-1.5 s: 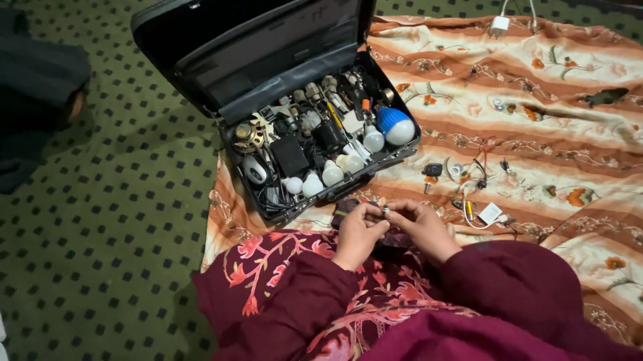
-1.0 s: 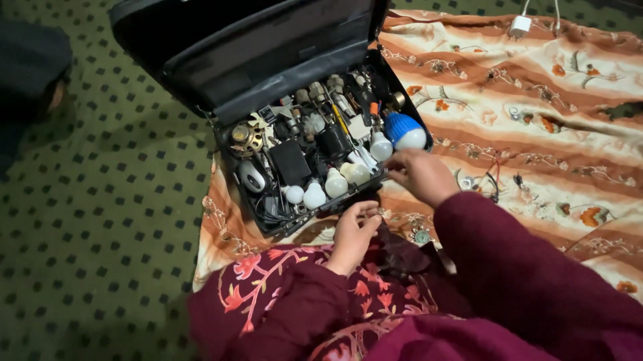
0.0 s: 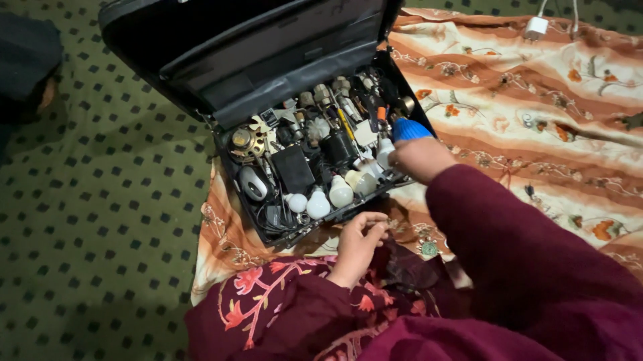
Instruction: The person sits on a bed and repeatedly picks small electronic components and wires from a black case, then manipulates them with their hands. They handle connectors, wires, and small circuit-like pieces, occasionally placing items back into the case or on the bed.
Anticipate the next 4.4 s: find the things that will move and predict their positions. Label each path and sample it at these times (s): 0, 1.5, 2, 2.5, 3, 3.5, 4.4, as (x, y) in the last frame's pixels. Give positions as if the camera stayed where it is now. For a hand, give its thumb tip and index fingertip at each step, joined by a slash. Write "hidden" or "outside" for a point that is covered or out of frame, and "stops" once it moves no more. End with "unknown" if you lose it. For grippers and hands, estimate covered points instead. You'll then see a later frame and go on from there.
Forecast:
small black module with yellow and white label: hidden (446, 209) (413, 265) (419, 281) stops
left hand: (382, 225)/(386, 218) (389, 230)/(397, 225) (404, 248)/(406, 237) (408, 258)/(409, 247) (408, 257)/(412, 250) (404, 261)/(403, 248) (406, 257)/(407, 250)
right hand: (393, 164)/(396, 167) (451, 219)/(450, 209) (431, 252)/(427, 236) (433, 254)/(422, 256) (421, 262)/(414, 263) (421, 274)/(418, 264) (422, 275)/(422, 260)

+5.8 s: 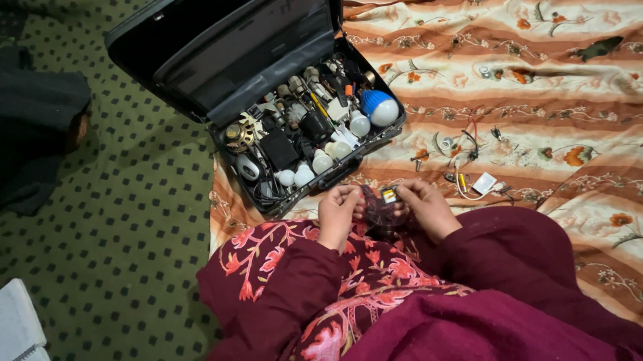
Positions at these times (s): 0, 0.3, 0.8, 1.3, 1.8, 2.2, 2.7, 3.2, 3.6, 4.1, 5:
small black module with yellow and white label: (390, 196) (384, 206) (380, 201) (383, 197) (377, 203) (372, 209) (376, 210) (375, 203) (367, 180) (357, 133) hidden
left hand: (357, 193)/(357, 190) (381, 204)/(378, 197) (374, 199)/(371, 195) (377, 205)/(373, 195) (385, 206)/(379, 193) (369, 198)/(369, 194) (372, 198)/(373, 193) (367, 197)/(374, 198) (365, 187)/(364, 181) (354, 137)/(355, 131) (369, 135)/(371, 139)
right hand: (400, 190)/(394, 188) (390, 201)/(386, 199) (392, 196)/(387, 198) (383, 206)/(385, 203) (377, 221)/(378, 209) (381, 212)/(378, 209) (384, 204)/(381, 200) (378, 209)/(376, 199) (374, 179)/(374, 167) (388, 134)/(389, 130) (438, 129)/(440, 125)

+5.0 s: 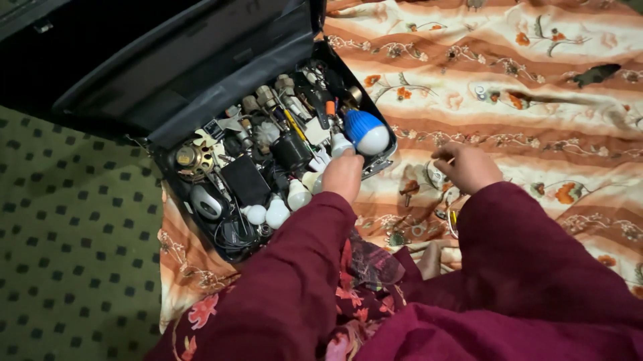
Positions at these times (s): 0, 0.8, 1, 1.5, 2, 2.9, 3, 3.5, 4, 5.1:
short thin dark wire piece: hidden (397, 192) (388, 225) (386, 238) (372, 240) (386, 242) (378, 246) (362, 236) (340, 158) hidden
left hand: (355, 165)/(357, 169) (380, 208)/(379, 195) (390, 225)/(385, 211) (382, 244)/(392, 229) (361, 232)/(365, 217) (360, 240)/(358, 227) (375, 247)/(374, 236) (359, 233)/(357, 224) (344, 166)/(341, 164) (384, 213)/(384, 210)
right hand: (434, 166)/(436, 159) (402, 206)/(403, 200) (391, 233)/(387, 227) (389, 242)/(384, 239) (382, 257)/(381, 247) (382, 251)/(383, 232) (381, 254)/(381, 241) (366, 246)/(369, 237) (347, 164)/(353, 157) (406, 196)/(415, 195)

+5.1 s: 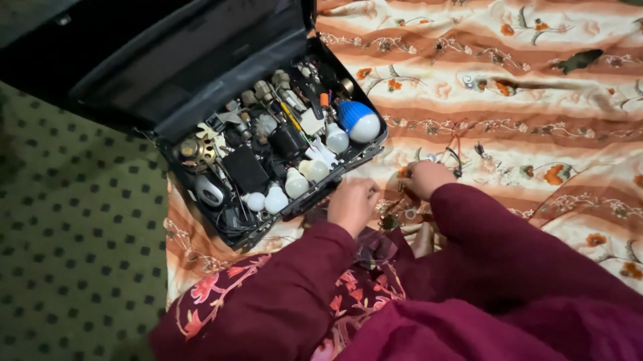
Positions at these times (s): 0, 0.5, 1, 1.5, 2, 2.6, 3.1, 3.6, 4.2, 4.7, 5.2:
small metal connector: hidden (399, 178) (388, 215) (383, 227) (381, 227) (382, 233) (363, 224) (344, 232) (345, 225) (329, 216) (338, 224)
left hand: (377, 196)/(377, 194) (376, 211)/(374, 201) (374, 219)/(380, 213) (379, 234)/(382, 223) (377, 234)/(376, 227) (385, 243)/(381, 239) (363, 230)/(360, 220) (341, 230)/(343, 221) (345, 233)/(345, 222) (325, 220)/(325, 212) (335, 223)/(330, 222)
right hand: (399, 182)/(409, 182) (399, 180)/(401, 174) (395, 205)/(395, 202) (387, 222)/(383, 216) (384, 225)/(381, 213) (381, 229)/(379, 219) (383, 226)/(381, 217) (345, 242)/(344, 229) (349, 226)/(348, 220) (358, 229)/(358, 224) (340, 236)/(341, 225)

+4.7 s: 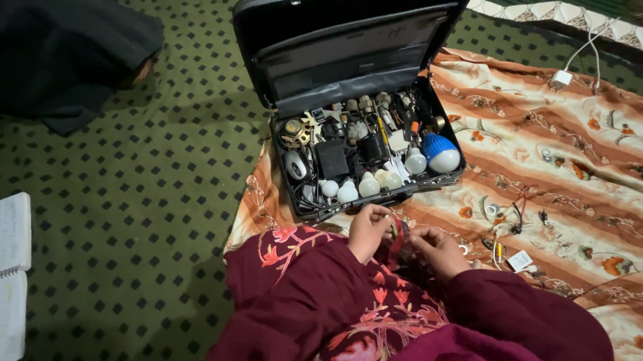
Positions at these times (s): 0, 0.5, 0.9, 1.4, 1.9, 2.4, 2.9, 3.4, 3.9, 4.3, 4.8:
small metal connector: (394, 217) (402, 225) (400, 225) (401, 228) (399, 216) (397, 152) hidden hidden hidden hidden hidden
left hand: (388, 220)/(389, 214) (399, 222)/(392, 222) (398, 226)/(396, 222) (400, 229)/(401, 221) (398, 220)/(397, 213) (397, 168)/(394, 156) (403, 166)/(403, 161) (383, 165)/(379, 151) (392, 187)/(398, 182) (433, 242)/(439, 240) (431, 237)/(436, 236)
right hand: (412, 240)/(412, 236) (397, 238)/(399, 229) (399, 235)/(399, 227) (396, 239)/(400, 234) (394, 231)/(396, 226) (398, 160)/(402, 155) (397, 125)/(402, 117) (411, 132)/(411, 119) (521, 222)/(519, 218) (496, 253)/(500, 257) (479, 241)/(485, 237)

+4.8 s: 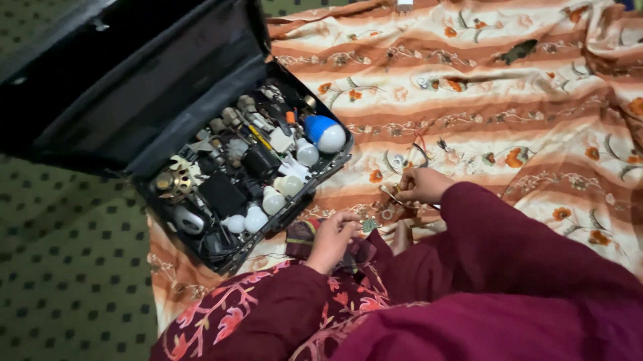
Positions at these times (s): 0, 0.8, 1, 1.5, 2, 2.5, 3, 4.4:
small yellow rod-shaped component: hidden (347, 223) (351, 222) (319, 226) (321, 229) (323, 232) (325, 234) hidden
dark plaid cloth: (327, 246) (327, 246) (327, 246) (340, 248) (333, 246) (342, 247) (344, 246) (334, 240)
left hand: (353, 223)/(358, 217) (337, 219)/(338, 211) (345, 224)/(344, 213) (303, 222)/(311, 214) (330, 237)/(331, 240) (331, 236)/(335, 238) (328, 237)/(324, 223) (318, 232)/(315, 218)
right hand: (400, 199)/(404, 191) (357, 220)/(351, 220) (356, 229)/(352, 214) (364, 270)/(365, 253) (334, 266)/(336, 250) (343, 242)/(346, 239) (346, 241)/(345, 218) (347, 264)/(350, 255)

